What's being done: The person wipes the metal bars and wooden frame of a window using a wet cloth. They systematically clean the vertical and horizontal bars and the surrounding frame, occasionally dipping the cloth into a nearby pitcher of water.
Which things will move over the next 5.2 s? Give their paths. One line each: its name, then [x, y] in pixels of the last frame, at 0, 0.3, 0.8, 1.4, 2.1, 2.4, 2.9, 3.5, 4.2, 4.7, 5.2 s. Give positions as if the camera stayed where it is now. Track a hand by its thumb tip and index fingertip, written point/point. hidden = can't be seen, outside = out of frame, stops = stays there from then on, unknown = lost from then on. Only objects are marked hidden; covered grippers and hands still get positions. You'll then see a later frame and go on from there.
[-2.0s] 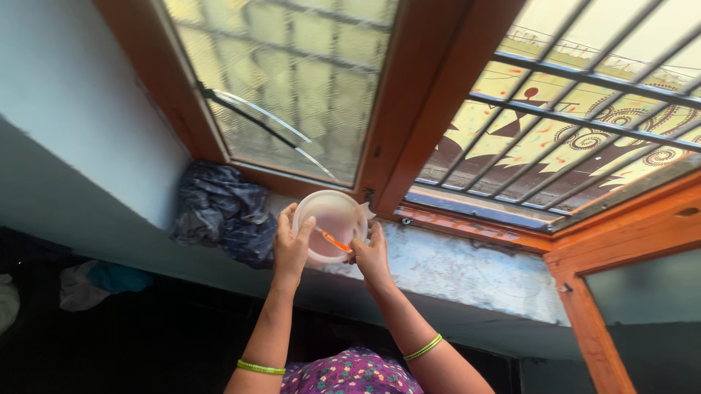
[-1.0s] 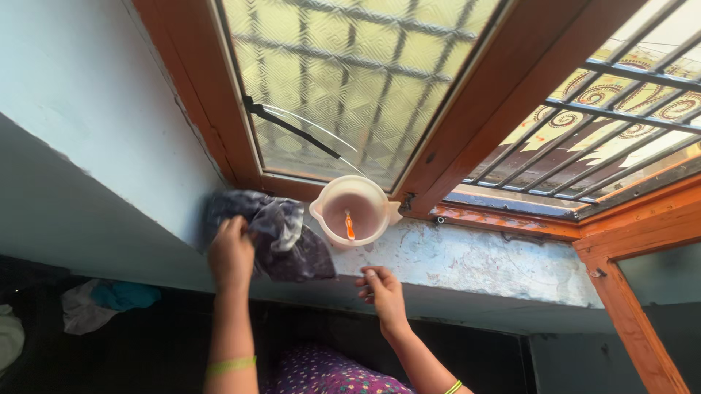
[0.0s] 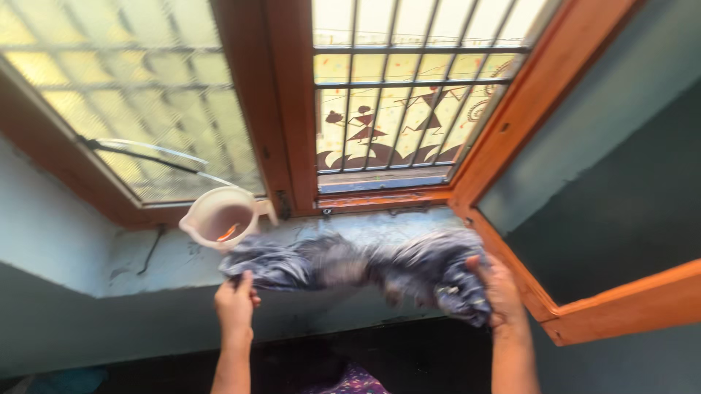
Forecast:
blue-grey cloth rag: [359, 270] [405, 274] [446, 275] [452, 228] [490, 208] [479, 135] [436, 103] [444, 94] [455, 61] [428, 98] [418, 84]
left hand: [250, 273]/[253, 280] [342, 272]/[332, 257] [441, 249]/[449, 254] [424, 184]/[425, 185] [467, 188]/[456, 171] [441, 89]/[438, 73] [440, 58]/[439, 40] [442, 68]/[442, 39] [427, 50]/[437, 33] [423, 55]/[420, 37] outside
right hand: [473, 255]/[461, 249] [472, 285]/[452, 257] [474, 267]/[469, 260] [551, 213]/[526, 228] [585, 189]/[562, 185] [528, 105]/[544, 103] [459, 63]/[468, 44] [457, 69]/[466, 30] [496, 29]/outside [445, 37]/[455, 19] outside

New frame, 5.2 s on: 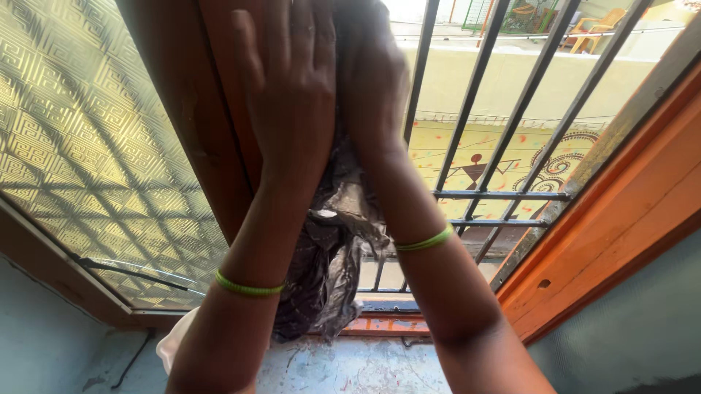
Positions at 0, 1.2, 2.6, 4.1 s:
blue-grey cloth rag: [329, 235] [302, 246] [342, 252] [370, 240]
left hand: [318, 59]/[312, 12] [296, 76]/[291, 39] [336, 233]/[333, 207] [355, 147]/[346, 122]
right hand: [354, 32]/[362, 22] [320, 28]/[321, 22] [351, 218]/[345, 207] [361, 78]/[383, 92]

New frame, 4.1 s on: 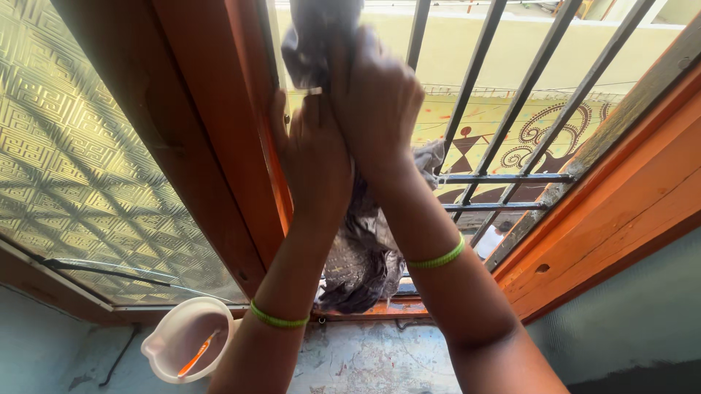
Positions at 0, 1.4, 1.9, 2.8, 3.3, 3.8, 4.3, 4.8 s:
blue-grey cloth rag: [356, 219] [414, 190] [457, 207] [428, 208] [443, 206] [410, 246] [457, 210] [481, 207]
left hand: [334, 119]/[323, 91] [411, 42]/outside [450, 108]/[422, 72] [413, 168]/[410, 154] [449, 74]/outside [407, 148]/[397, 109] [446, 141]/[465, 107] [488, 96]/[482, 31]
right hand: [335, 40]/[361, 55] outside outside [421, 137]/[434, 131] outside [410, 110]/[433, 115] [518, 76]/[533, 81] outside/[532, 4]

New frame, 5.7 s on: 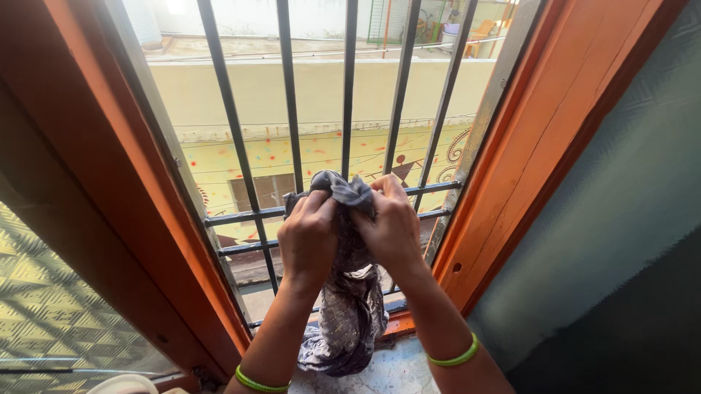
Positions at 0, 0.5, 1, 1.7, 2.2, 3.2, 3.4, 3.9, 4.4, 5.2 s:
blue-grey cloth rag: [346, 274] [388, 234] [379, 259] [377, 277] [404, 240] [399, 288] [399, 294] [398, 308] stops
left hand: [332, 208]/[334, 199] [391, 119]/[379, 68] [378, 198]/[377, 167] [369, 223]/[373, 214] [420, 101]/[423, 78] [401, 222]/[407, 205] [408, 215]/[416, 202] [414, 221]/[416, 199] stops
right hand: [351, 204]/[357, 195] [398, 39]/[415, 22] [383, 145]/[403, 141] [400, 203]/[404, 194] [441, 54]/[467, 56] [418, 189]/[430, 189] [440, 188]/[459, 158] [438, 197]/[438, 193] [434, 225]/[442, 208] [434, 208]/[441, 197]

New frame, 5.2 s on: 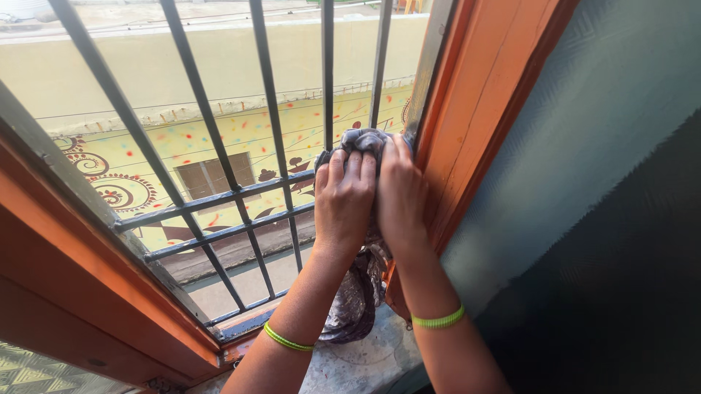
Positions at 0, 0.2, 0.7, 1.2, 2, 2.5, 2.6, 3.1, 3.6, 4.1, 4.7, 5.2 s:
blue-grey cloth rag: [363, 257] [363, 256] [337, 244] [341, 247] [338, 249] [333, 248] [329, 252] [322, 250] [302, 263] [302, 254] [260, 277] [244, 283]
left hand: [364, 176]/[365, 150] [364, 177]/[365, 151] [327, 177]/[326, 154] [325, 183]/[325, 165] [318, 175]/[314, 153] [314, 178]/[310, 167] [316, 179]/[312, 167] [295, 193]/[295, 176] [272, 185]/[270, 175] [274, 188]/[274, 171] [231, 200]/[220, 181] [209, 237]/[207, 224]
right hand: [384, 157]/[390, 145] [385, 157]/[390, 140] [352, 156]/[353, 132] [368, 173]/[371, 151] [346, 167]/[343, 146] [340, 166]/[336, 139] [336, 168]/[336, 140] [336, 180]/[329, 147] [298, 183]/[297, 158] [299, 171]/[297, 145] [243, 199]/[250, 169] [244, 225]/[233, 199]

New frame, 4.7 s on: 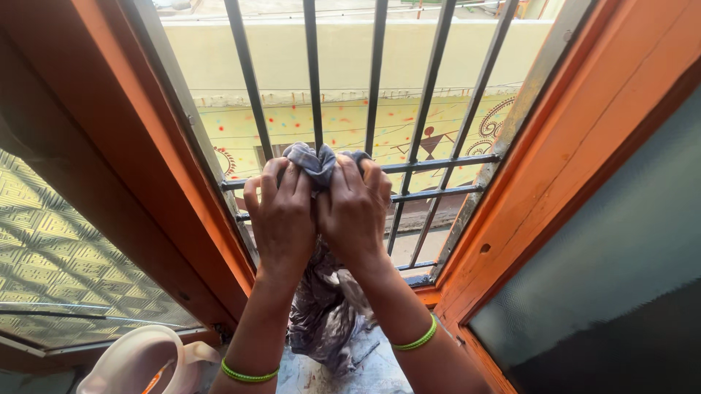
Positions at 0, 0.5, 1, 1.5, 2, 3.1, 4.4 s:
blue-grey cloth rag: [323, 266] [310, 269] [281, 266] [275, 288] [284, 293] [278, 292] [252, 307]
left hand: [311, 188]/[306, 168] [286, 218]/[287, 206] [257, 198]/[251, 180] [248, 238]/[247, 227] [273, 227]/[268, 222] [252, 236]/[248, 232] [237, 258]/[233, 242]
right hand: [322, 189]/[334, 162] [321, 214]/[316, 188] [280, 190]/[278, 165] [277, 226]/[273, 210] [278, 227]/[282, 199] [279, 225]/[276, 220] [238, 246]/[236, 220]

